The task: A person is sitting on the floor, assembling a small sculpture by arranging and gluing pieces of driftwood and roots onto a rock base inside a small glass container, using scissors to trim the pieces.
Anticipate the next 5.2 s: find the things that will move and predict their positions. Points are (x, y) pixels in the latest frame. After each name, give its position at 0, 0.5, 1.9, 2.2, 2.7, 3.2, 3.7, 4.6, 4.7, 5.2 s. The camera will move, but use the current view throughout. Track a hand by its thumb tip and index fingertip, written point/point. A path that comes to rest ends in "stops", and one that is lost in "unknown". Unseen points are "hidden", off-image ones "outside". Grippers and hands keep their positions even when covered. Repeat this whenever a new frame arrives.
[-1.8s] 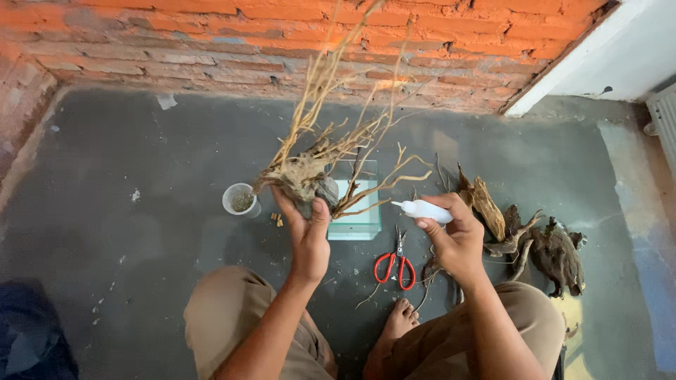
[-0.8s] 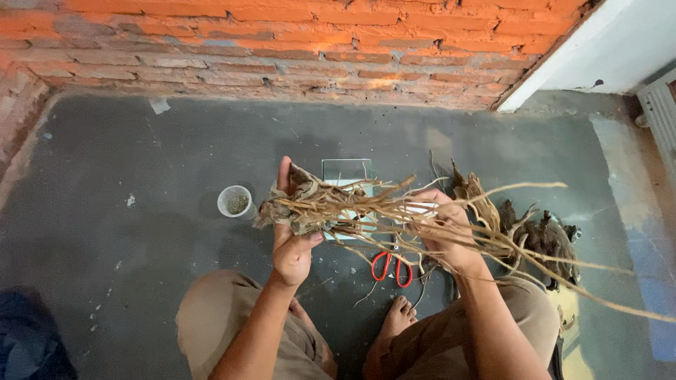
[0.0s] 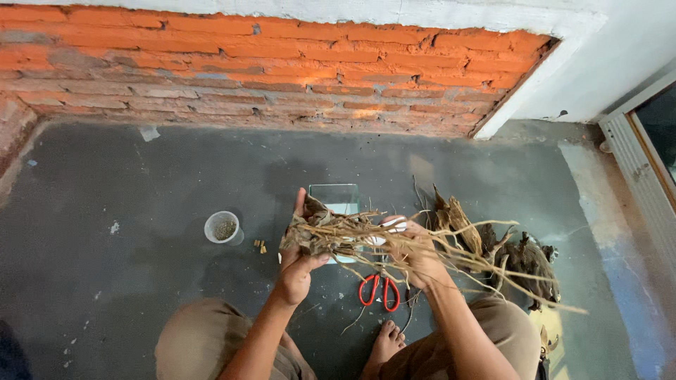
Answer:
driftwood and root sculpture on a rock: (320, 230) (322, 231) (322, 233) (322, 234) (322, 234) (322, 234) (312, 224) (290, 204) stops
small white glue bottle: (390, 228) (390, 228) (391, 226) (391, 227) (391, 227) (392, 226) (401, 219) (375, 226) (374, 233) (374, 242)
left hand: (330, 255)/(302, 193) (333, 254)/(305, 194) (333, 256)/(309, 195) (334, 255)/(309, 195) (335, 256)/(309, 196) (335, 256)/(309, 195) (321, 247)/(299, 196) (290, 223)/(277, 196) (286, 220)/(285, 195) (286, 216)/(294, 205)
right hand: (387, 243)/(385, 222) (399, 238)/(389, 228) (390, 226)/(385, 217) (392, 232)/(388, 220) (394, 228)/(387, 221) (393, 229)/(389, 223) (404, 214)/(401, 212) (366, 231)/(372, 227) (365, 238)/(370, 233) (370, 247)/(372, 238)

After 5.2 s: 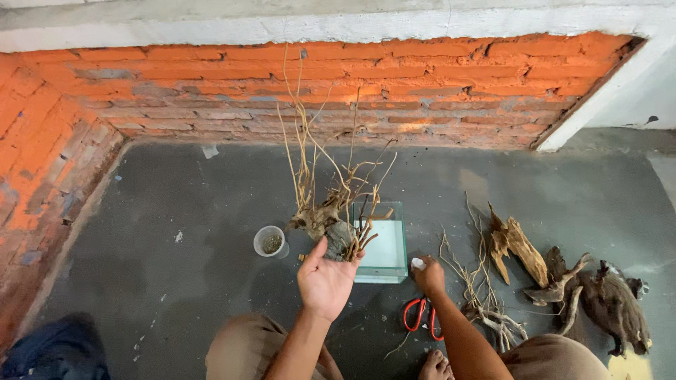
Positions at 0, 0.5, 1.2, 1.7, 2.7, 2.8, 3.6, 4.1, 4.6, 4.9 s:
driftwood and root sculpture on a rock: (328, 226) (328, 226) (336, 236) (357, 246) (360, 250) (361, 249) (374, 255) (389, 251) (415, 239) (410, 244)
small white glue bottle: (418, 264) (416, 265) (413, 277) stops
left hand: (324, 241)/(332, 229) (319, 240)/(336, 230) (321, 248)/(346, 234) (347, 253)/(362, 242) (360, 261)/(374, 258) (359, 260)/(372, 253) (376, 268)/(382, 257) (386, 283)/(390, 274) (343, 268)/(339, 253) (352, 270)/(339, 255)
right hand: (414, 268)/(416, 259) (410, 271)/(417, 260) (445, 243)/(453, 233) (353, 308)/(380, 241) (360, 286)/(380, 251) (362, 286)/(381, 251) (391, 283)/(393, 273) (387, 280)/(411, 252) (403, 274)/(433, 247) (399, 279)/(425, 253)

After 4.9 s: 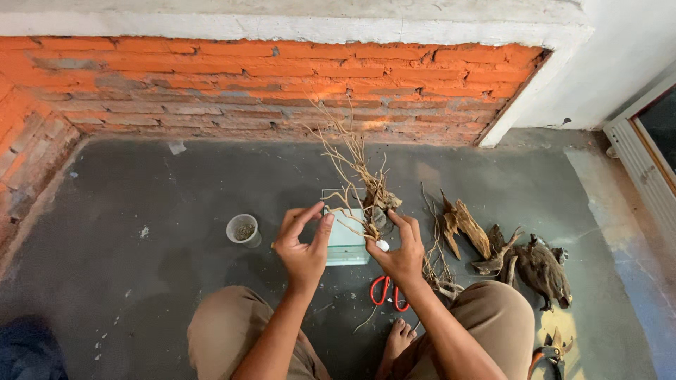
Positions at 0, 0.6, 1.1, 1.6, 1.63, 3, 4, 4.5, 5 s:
driftwood and root sculpture on a rock: (378, 206) (378, 208) (377, 208) (377, 209) (377, 209) (351, 221) (332, 225) stops
left hand: (332, 217)/(322, 203) (327, 214)/(325, 209) (333, 215)/(331, 211) (329, 217)/(328, 211) (329, 217)/(328, 211) (354, 221)/(356, 226) (350, 222)/(339, 219) (348, 237)/(329, 231) (352, 244)/(328, 233)
right hand: (370, 238)/(391, 212) (370, 238)/(389, 214) (368, 238)/(388, 214) (367, 238)/(388, 213) (367, 238)/(388, 213) (366, 240)/(367, 231) (364, 245)/(363, 227) (401, 211)/(404, 197) (400, 211)/(403, 197)

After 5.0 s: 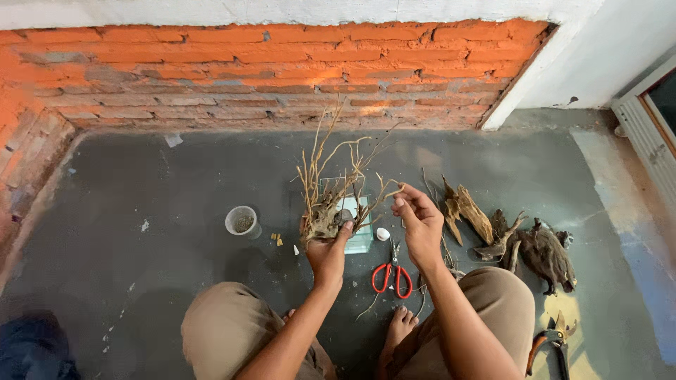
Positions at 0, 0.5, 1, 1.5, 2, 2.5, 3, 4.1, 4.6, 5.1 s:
left hand: (350, 234)/(326, 223) (357, 225)/(335, 214) (359, 221)/(346, 217) (360, 222)/(346, 218) (363, 221)/(345, 218) (361, 220)/(346, 216) (362, 220)/(348, 215) (358, 223)/(344, 212) (363, 221)/(346, 215) (364, 220)/(347, 217)
right hand: (398, 201)/(401, 185) (394, 203)/(391, 200) (381, 210)/(377, 203) (381, 209)/(386, 202) (377, 210)/(385, 206) stops

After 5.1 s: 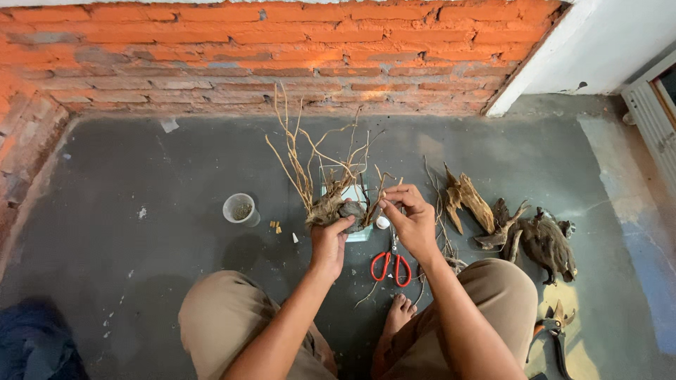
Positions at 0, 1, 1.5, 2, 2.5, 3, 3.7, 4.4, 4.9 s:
driftwood and root sculpture on a rock: (339, 209) (339, 211) (339, 211) (336, 211) (311, 206) (306, 201) (316, 207) (321, 206) (316, 205)
left hand: (364, 212)/(346, 208) (357, 214)/(344, 206) (353, 217)/(343, 208) (351, 215)/(341, 208) (330, 202)/(314, 200) (327, 205)/(315, 204) (332, 206)/(315, 203) stops

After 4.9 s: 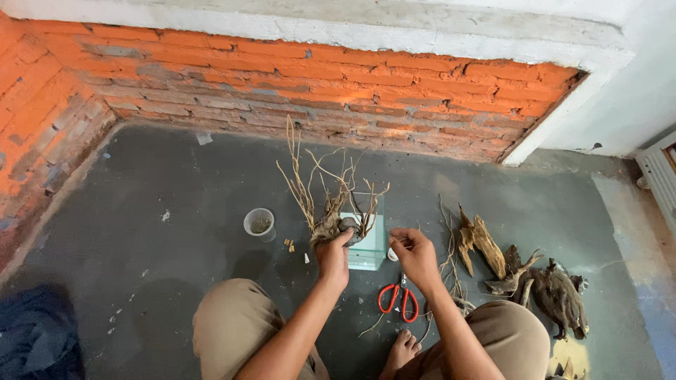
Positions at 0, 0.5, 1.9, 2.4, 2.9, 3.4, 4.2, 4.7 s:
driftwood and root sculpture on a rock: (338, 225) (352, 228) (368, 216) (370, 218) (372, 220) (374, 221) stops
left hand: (355, 228)/(338, 224) (360, 230)/(344, 225) (373, 259)/(358, 237) (381, 284)/(376, 263) (383, 289)/(378, 266) (378, 281)/(373, 259) (360, 216)/(356, 206) (337, 213)/(333, 201)
right hand: (392, 242)/(393, 233) (366, 251)/(369, 239) (379, 229)/(384, 231) (383, 229)/(387, 232) (379, 231)/(384, 229) (383, 234)/(386, 230) (442, 245)/(446, 237) (443, 253)/(445, 248)

